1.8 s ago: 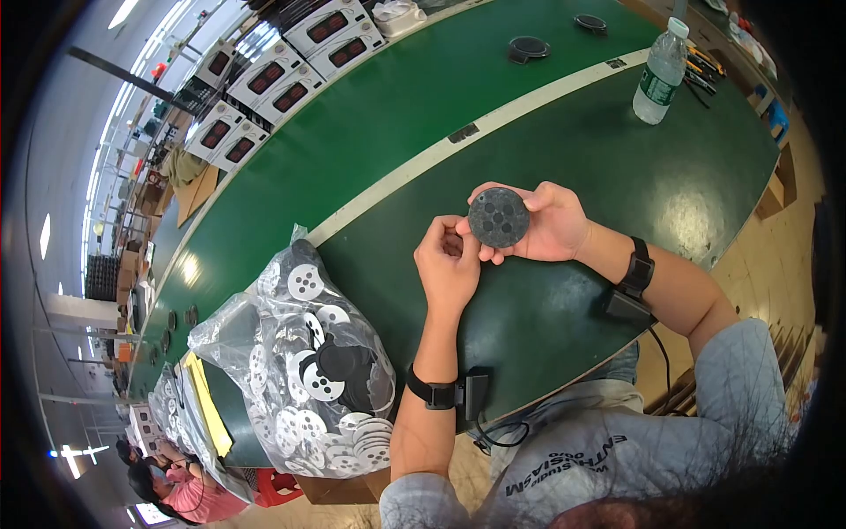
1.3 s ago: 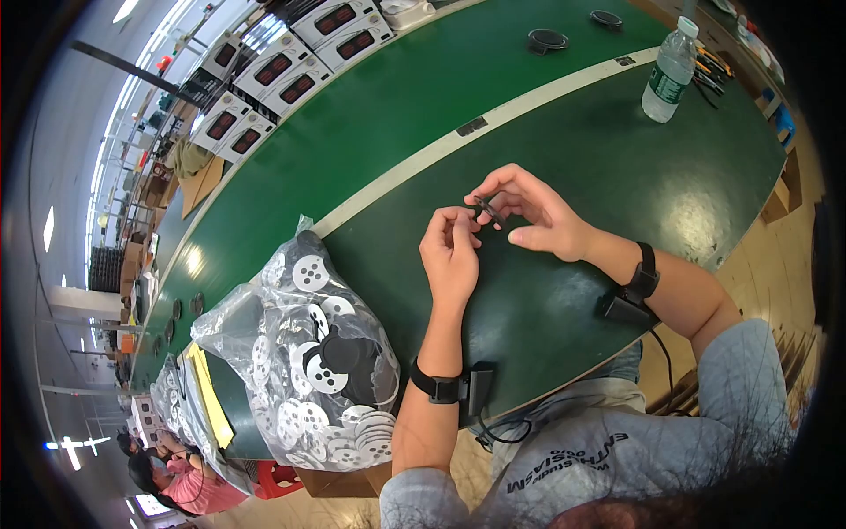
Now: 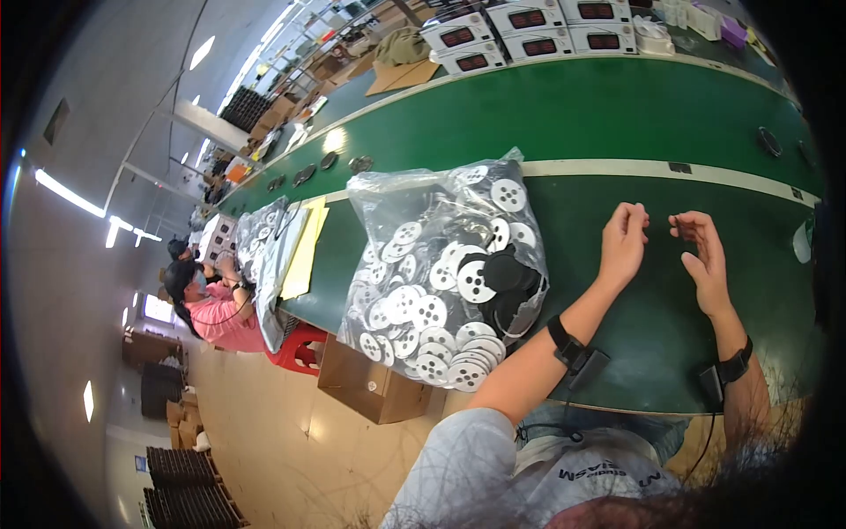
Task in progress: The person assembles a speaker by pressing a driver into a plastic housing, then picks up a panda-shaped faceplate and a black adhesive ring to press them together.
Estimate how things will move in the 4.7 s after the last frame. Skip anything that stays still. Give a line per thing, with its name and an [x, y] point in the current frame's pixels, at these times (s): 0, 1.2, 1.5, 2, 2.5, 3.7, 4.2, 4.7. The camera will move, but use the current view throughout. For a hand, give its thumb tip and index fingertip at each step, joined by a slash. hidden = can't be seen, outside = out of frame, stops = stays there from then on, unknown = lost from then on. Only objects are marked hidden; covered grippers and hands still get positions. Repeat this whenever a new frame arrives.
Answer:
black round adhesive pad: [678, 226] [688, 227] [693, 232] [691, 233] [690, 236] [691, 219] [691, 220] [698, 218]
smoky translucent round plastic housing: [361, 164] [361, 164] [361, 164] [361, 164] [361, 164] [417, 149] [432, 153] [548, 134]
left hand: [637, 205]/[644, 219] [649, 224]/[641, 232] [648, 225]/[641, 234] [639, 223]/[632, 232] [688, 128]/[679, 137] [423, 159]/[407, 148] [436, 155]/[419, 160] [509, 85]/[551, 116]
right hand: [684, 256]/[681, 219] [688, 232]/[689, 223] [686, 235]/[689, 225] [684, 236]/[690, 226] [680, 238]/[685, 227] [683, 225]/[688, 207] [683, 225]/[690, 210] [691, 219]/[692, 212]

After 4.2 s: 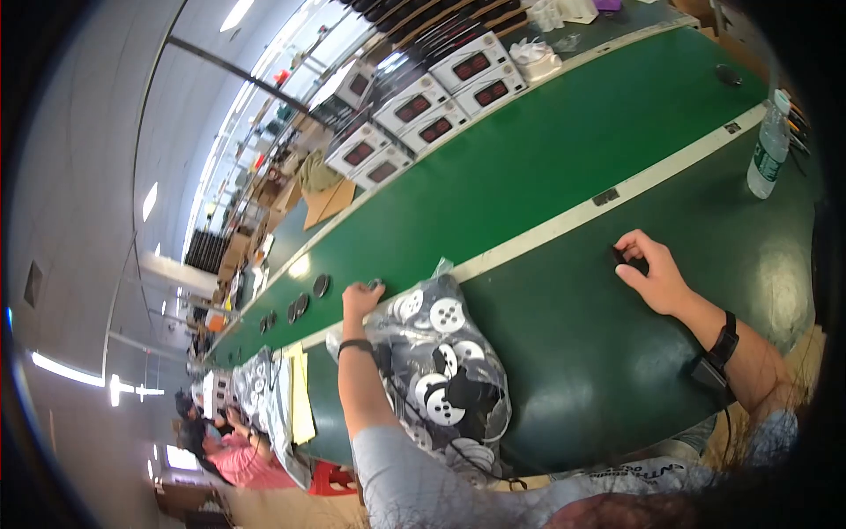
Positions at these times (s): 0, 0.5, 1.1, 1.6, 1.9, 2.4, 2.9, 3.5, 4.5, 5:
black round adhesive pad: [628, 261] [634, 255] [644, 322] [637, 308] [620, 315] [609, 324] [605, 329] [604, 324] [598, 323] [597, 324]
smoky translucent round plastic housing: [373, 286] [434, 305] [594, 328] [586, 329] [584, 327] [593, 327] [598, 332] [604, 336] stops
left hand: [378, 284]/[366, 292] [395, 236]/[445, 249] [564, 330]/[573, 324] [568, 327]/[569, 321] [565, 331]/[572, 321] [569, 337]/[575, 328] [578, 342]/[578, 331] [578, 338]/[582, 332] [570, 330]/[587, 327] [569, 330]/[589, 326]
right hand: [620, 271]/[623, 250] [626, 262]/[627, 252] [653, 339]/[645, 308] [644, 333]/[638, 289] [629, 343]/[623, 298] [618, 347]/[613, 312] [621, 348]/[606, 321] [623, 336]/[607, 323] [616, 331]/[604, 324] [616, 333]/[603, 326]

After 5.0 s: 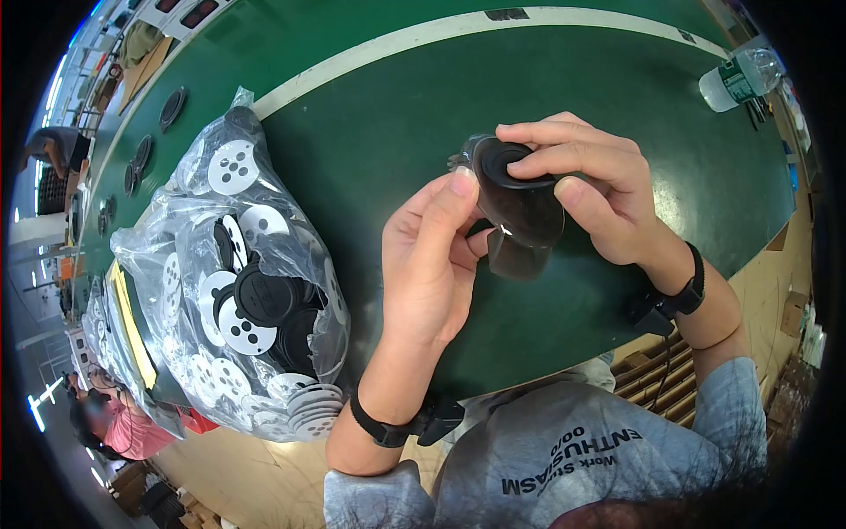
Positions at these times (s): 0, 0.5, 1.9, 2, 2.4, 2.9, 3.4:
black round adhesive pad: [513, 165] [518, 178] [533, 189] [521, 177] [516, 176] [542, 191] [512, 172]
smoky translucent round plastic housing: [513, 198] [510, 193] [531, 183] [521, 173] [514, 170] [541, 181] [509, 173]
left hand: [455, 170]/[492, 170] [454, 173]/[485, 174] [499, 199]/[478, 190] [490, 194]/[474, 186] [483, 194]/[479, 168] [510, 209]/[491, 189] [480, 183]/[456, 162]
right hand: [555, 188]/[525, 170] [547, 216]/[525, 178] [561, 170]/[536, 155] [565, 161]/[533, 145] [553, 201]/[524, 153] [569, 191]/[544, 161] [534, 165]/[502, 134]

